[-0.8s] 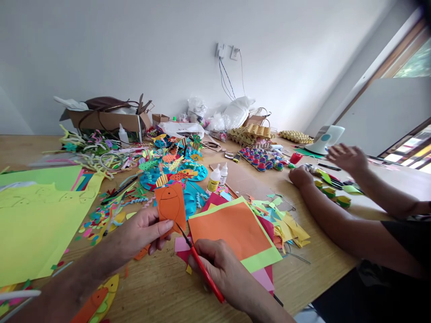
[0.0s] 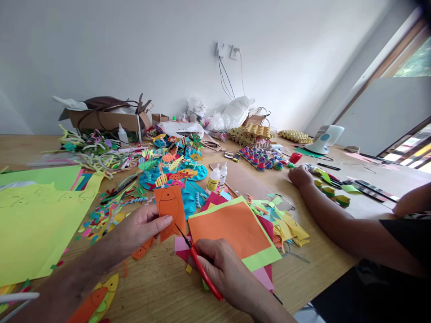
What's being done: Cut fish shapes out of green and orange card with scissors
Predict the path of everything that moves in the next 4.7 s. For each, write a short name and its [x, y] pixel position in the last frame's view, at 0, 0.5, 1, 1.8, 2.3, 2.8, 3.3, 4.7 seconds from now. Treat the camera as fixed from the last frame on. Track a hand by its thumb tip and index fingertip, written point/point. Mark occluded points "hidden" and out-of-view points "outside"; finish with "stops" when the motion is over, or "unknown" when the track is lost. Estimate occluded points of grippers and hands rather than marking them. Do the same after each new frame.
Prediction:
orange card with fish drawing: [171, 211] [171, 213] [170, 219] [170, 219] [171, 220] [170, 221] [172, 224] [172, 230]
red-handled scissors: [197, 260] [200, 262] [200, 267] [198, 267] [197, 266] [197, 267] [197, 268] [199, 272]
left hand: [177, 222]/[176, 225] [181, 221]/[177, 229] [184, 225]/[182, 234] [185, 227]/[179, 237] [187, 227]/[180, 240] [185, 224]/[182, 234] [185, 225]/[181, 235] [182, 228]/[177, 243]
right hand: [185, 256]/[206, 272] [185, 254]/[189, 278] [187, 251]/[180, 277] [187, 250]/[179, 277] [186, 251]/[183, 276] [185, 249]/[186, 276] [183, 248]/[187, 275] [186, 253]/[192, 279]

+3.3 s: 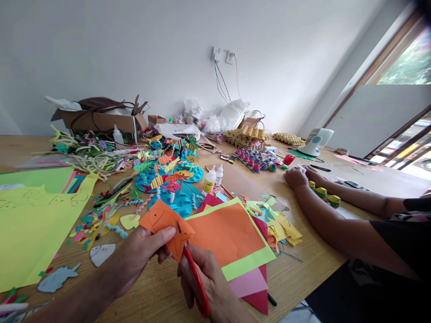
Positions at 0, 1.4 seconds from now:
left hand: [180, 227]/[176, 237] [177, 230]/[172, 246]

